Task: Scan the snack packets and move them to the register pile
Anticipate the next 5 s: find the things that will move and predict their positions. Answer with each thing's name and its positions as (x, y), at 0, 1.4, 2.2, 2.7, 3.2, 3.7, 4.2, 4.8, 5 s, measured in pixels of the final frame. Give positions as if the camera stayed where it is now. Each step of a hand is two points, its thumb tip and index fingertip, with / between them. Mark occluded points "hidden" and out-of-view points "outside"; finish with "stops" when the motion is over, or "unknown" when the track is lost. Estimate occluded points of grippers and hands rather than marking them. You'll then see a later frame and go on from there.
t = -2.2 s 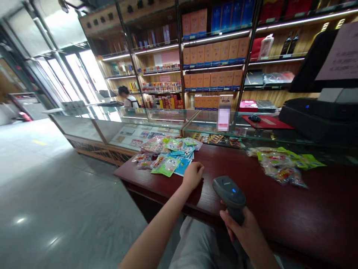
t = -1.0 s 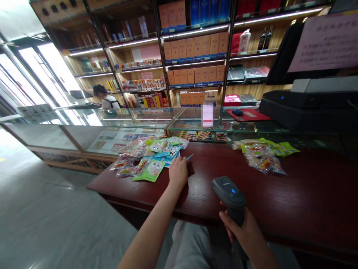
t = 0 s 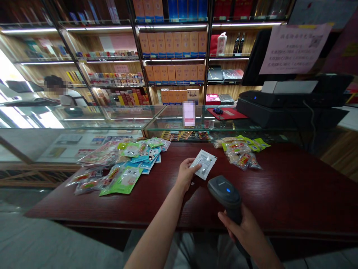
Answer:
black handheld barcode scanner: (227, 197) (229, 204) (252, 206) (264, 207) (284, 210) (278, 206) (274, 201) (255, 198) (237, 201)
blue snack packet with white back: (204, 164) (204, 165) (205, 163) (221, 162) (247, 163) (215, 147) (208, 142) (207, 146) (207, 146)
left hand: (203, 165)/(199, 161) (200, 162)/(197, 162) (204, 164)/(199, 162) (221, 166)/(214, 162) (241, 166)/(242, 167) (212, 151)/(213, 153) (204, 146)/(205, 148) (199, 155)/(203, 151) (192, 162)/(197, 158)
right hand: (218, 210)/(225, 213) (220, 217)/(226, 219) (241, 219)/(243, 219) (251, 218)/(249, 216) (270, 217)/(263, 211) (264, 214)/(260, 209) (261, 207)/(256, 205) (241, 207)/(240, 203) (224, 213)/(225, 205)

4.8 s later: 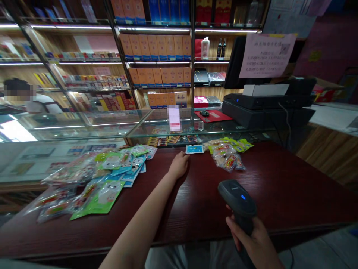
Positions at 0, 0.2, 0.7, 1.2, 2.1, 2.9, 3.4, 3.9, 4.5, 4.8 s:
black handheld barcode scanner: (240, 205) (223, 210) (198, 221) (203, 217) (212, 212) (203, 211) (204, 211) (213, 210) (231, 203) (237, 201)
teal snack packet: hidden hidden (131, 171) (133, 171) (179, 165) (173, 164) (174, 164) (182, 165) (195, 148) (196, 147)
left hand: (187, 162)/(191, 156) (180, 170)/(184, 165) (130, 181)/(134, 177) (125, 179)/(131, 173) (173, 167)/(169, 168) (176, 172)/(173, 167) (178, 172)/(175, 167) (177, 171)/(177, 167) (187, 152)/(193, 148) (192, 153)/(194, 147)
right hand: (227, 216)/(227, 210) (210, 225)/(212, 215) (184, 244)/(189, 232) (188, 239)/(192, 227) (201, 229)/(206, 228) (190, 227)/(197, 226) (192, 225)/(198, 224) (201, 225)/(205, 221) (220, 215)/(220, 212) (224, 211)/(224, 209)

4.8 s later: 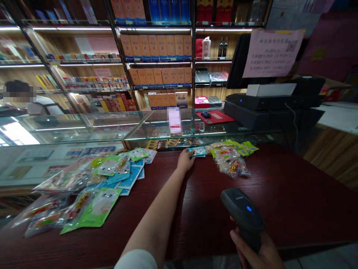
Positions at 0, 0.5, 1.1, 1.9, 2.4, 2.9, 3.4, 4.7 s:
black handheld barcode scanner: (245, 215) (235, 217) (220, 232) (214, 237) (214, 226) (209, 224) (205, 223) (231, 216)
teal snack packet: hidden (126, 179) (126, 179) (127, 181) (162, 172) (169, 172) (172, 173) (186, 162)
left hand: (193, 157)/(195, 151) (185, 163)/(186, 154) (127, 181)/(116, 181) (121, 187)/(126, 186) (156, 177)/(153, 182) (168, 180)/(164, 180) (172, 183)/(168, 183) (179, 166)/(180, 165)
right hand: (231, 228)/(230, 223) (221, 235)/(221, 229) (206, 258)/(208, 244) (200, 266)/(204, 258) (199, 251)/(203, 236) (196, 245)/(203, 243) (191, 243)/(196, 235) (218, 233)/(217, 220)

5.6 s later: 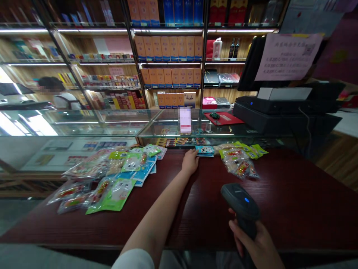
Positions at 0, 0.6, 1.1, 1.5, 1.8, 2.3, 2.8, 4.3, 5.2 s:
black handheld barcode scanner: (243, 208) (226, 214) (226, 213) (225, 212) (222, 213) (212, 227) (213, 224) (243, 203) (213, 210)
blue snack packet with white back: (143, 171) (150, 168) (151, 166) (176, 168) (185, 173) (189, 180) (189, 181) (206, 148) (205, 149)
left hand: (197, 157)/(199, 151) (152, 175)/(152, 173) (146, 177)/(149, 178) (169, 169)/(172, 172) (180, 173)/(181, 174) (182, 176)/(184, 177) (183, 176)/(184, 177) (202, 151)/(205, 149) (163, 172)/(156, 168)
right hand: (229, 219)/(228, 214) (212, 228)/(214, 219) (213, 227)/(214, 217) (213, 226)/(213, 217) (211, 230)/(211, 221) (204, 247)/(211, 246) (206, 244)/(210, 240) (231, 218)/(230, 214) (201, 227)/(202, 217)

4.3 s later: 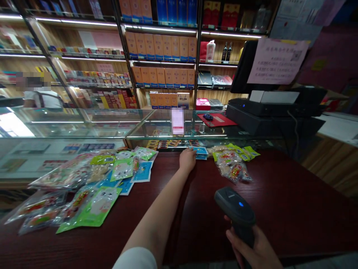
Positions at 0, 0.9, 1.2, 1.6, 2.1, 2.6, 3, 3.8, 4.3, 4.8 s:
black handheld barcode scanner: (238, 211) (207, 221) (209, 223) (213, 224) (214, 233) (210, 239) (212, 234) (223, 220) (218, 214) (219, 215)
blue snack packet with white back: (143, 171) (145, 172) (148, 170) (169, 171) (184, 185) (184, 189) (184, 188) (185, 171) (200, 149) (199, 152)
left hand: (195, 155)/(198, 152) (153, 178)/(145, 174) (149, 178)/(149, 178) (163, 172)/(165, 176) (177, 182)/(178, 182) (178, 183)/(179, 183) (177, 182)/(178, 185) (182, 175)/(179, 170) (192, 149)/(196, 150) (191, 160)/(195, 153)
right hand: (226, 230)/(225, 223) (194, 244)/(195, 230) (197, 244)/(197, 230) (200, 246)/(199, 231) (202, 258)/(212, 256) (201, 264)/(205, 258) (202, 258)/(211, 259) (215, 230)/(210, 220) (212, 225)/(207, 218) (212, 228)/(208, 222)

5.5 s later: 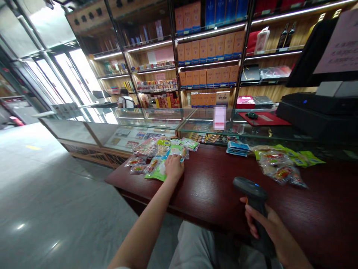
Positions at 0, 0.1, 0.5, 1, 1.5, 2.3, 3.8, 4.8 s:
black handheld barcode scanner: (253, 197) (253, 197) (254, 197) (254, 197) (254, 195) (252, 202) (257, 197) (263, 195)
small green snack packet: (177, 152) (175, 152) (176, 150) (204, 148) (220, 165) (217, 171) (217, 173) (238, 156)
left hand: (182, 161)/(182, 159) (179, 158)/(177, 157) (178, 155)/(171, 150) (200, 148)/(199, 150) (216, 162)/(215, 162) (215, 160)/(210, 162) (213, 157)/(213, 156) (235, 160)/(232, 157)
right hand: (244, 202)/(242, 199) (245, 202)/(243, 199) (245, 201)/(243, 198) (245, 200)/(242, 197) (245, 200)/(243, 197) (241, 212)/(242, 212) (247, 203)/(246, 200) (253, 198)/(250, 197)

